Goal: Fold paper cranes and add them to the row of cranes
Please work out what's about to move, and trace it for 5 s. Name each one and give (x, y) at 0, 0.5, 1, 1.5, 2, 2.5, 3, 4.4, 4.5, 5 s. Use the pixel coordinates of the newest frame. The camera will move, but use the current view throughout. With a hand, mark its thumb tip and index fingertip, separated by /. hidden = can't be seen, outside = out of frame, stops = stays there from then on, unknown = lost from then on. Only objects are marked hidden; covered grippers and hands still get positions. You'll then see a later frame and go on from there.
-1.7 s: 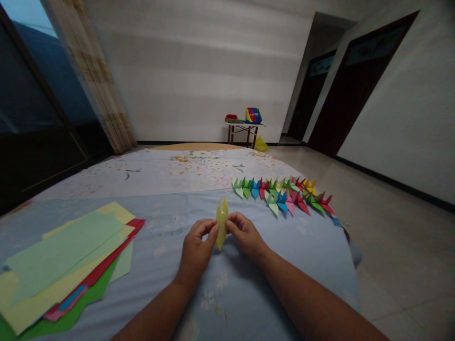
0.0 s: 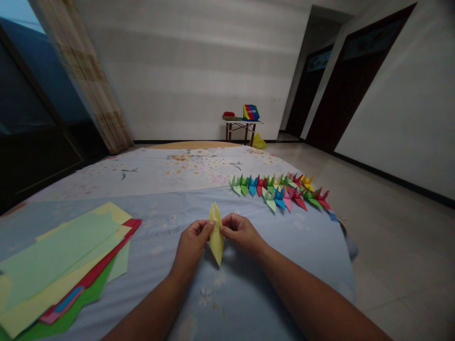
pale yellow partly folded paper crane: (216, 233) (217, 233) (217, 234) (219, 236) (220, 246) stops
left hand: (216, 222)/(217, 227) (214, 222)/(217, 227) (215, 222)/(215, 227) (216, 224)/(217, 226) (215, 242)/(215, 229) (215, 259)/(224, 248) (216, 262)/(227, 242) (217, 263)/(226, 241) (218, 262)/(226, 240) (218, 262)/(223, 238)
right hand: (219, 228)/(222, 228) (218, 228)/(221, 228) (218, 229)/(221, 228) (220, 228)/(221, 228) (223, 235)/(226, 234) (223, 237)/(221, 234) (235, 236)/(222, 229) (226, 239)/(218, 232) (226, 239)/(218, 232) (227, 235)/(218, 227)

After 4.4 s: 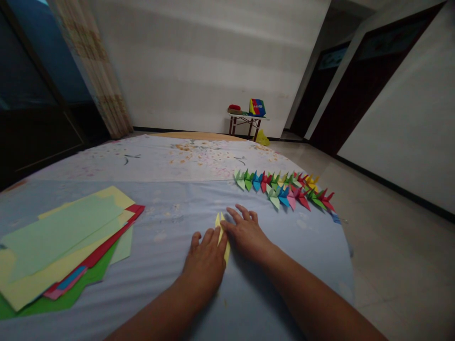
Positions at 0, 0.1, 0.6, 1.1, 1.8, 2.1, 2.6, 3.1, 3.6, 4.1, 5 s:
left hand: (219, 254)/(228, 233) (220, 253)/(229, 232) (221, 253)/(226, 230) (220, 253)/(226, 230) (220, 252)/(225, 231) (219, 254)/(225, 229) (216, 247)/(224, 230) (216, 243)/(222, 228) (212, 245)/(218, 228) (205, 243)/(221, 229) (207, 243)/(223, 232)

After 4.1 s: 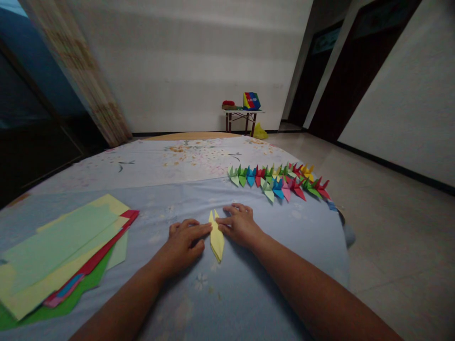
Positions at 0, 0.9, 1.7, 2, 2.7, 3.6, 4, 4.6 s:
pale yellow partly folded paper crane: (216, 237) (216, 237) (217, 235) (214, 236) (212, 229) (206, 229) stops
left hand: (199, 243)/(214, 228) (200, 242)/(216, 230) (210, 232)/(208, 233) (211, 232)/(209, 232) (215, 220)/(216, 215) (208, 218)/(211, 219) stops
right hand: (219, 227)/(216, 221) (220, 227)/(216, 222) (219, 224)/(223, 222) (218, 227)/(219, 228) (218, 219)/(221, 205) (217, 247)/(208, 228) (217, 249)/(211, 236) (212, 232)/(210, 231)

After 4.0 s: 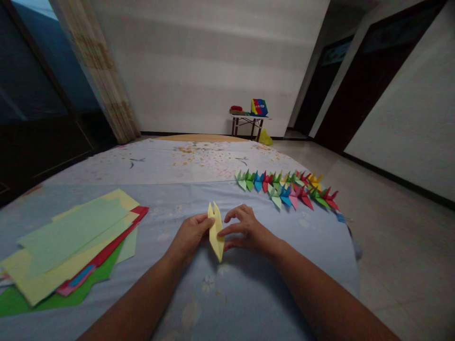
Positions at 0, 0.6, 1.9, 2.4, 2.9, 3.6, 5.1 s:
pale yellow partly folded paper crane: (216, 231) (218, 232) (216, 232) (216, 225) (219, 225) (221, 223) (219, 228)
right hand: (225, 252)/(220, 237) (222, 233)/(219, 232) (220, 234)/(219, 230) (224, 232)/(223, 212) (226, 230)/(221, 217) (227, 227)/(223, 221) (225, 227)/(224, 221)

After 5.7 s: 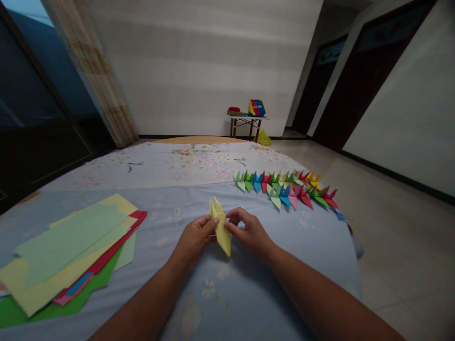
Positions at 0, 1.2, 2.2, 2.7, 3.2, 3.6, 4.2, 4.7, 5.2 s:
right hand: (228, 226)/(226, 220) (225, 236)/(220, 227) (230, 227)/(228, 223) (229, 226)/(228, 225) (224, 230)/(227, 227) (226, 228)/(228, 221) (224, 230)/(228, 222) (227, 225)/(228, 223) (228, 225)/(225, 225)

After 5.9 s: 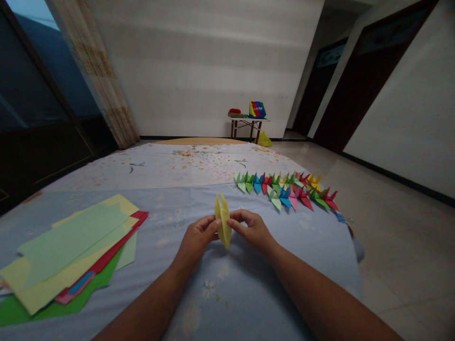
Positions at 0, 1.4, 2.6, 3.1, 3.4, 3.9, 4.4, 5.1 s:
pale yellow partly folded paper crane: (223, 223) (223, 223) (218, 228) (219, 230) (221, 232) (218, 237) stops
left hand: (223, 221)/(228, 218) (224, 222)/(226, 218) (217, 221)/(220, 225) (220, 223)/(221, 228) (223, 226)/(225, 221) (222, 223)/(222, 226) stops
right hand: (228, 222)/(226, 220) (228, 222)/(228, 223) (228, 244)/(219, 232) (226, 242)/(224, 237) (227, 229)/(226, 228) (222, 240)/(220, 238) (221, 240)/(216, 236) (221, 239)/(214, 236)

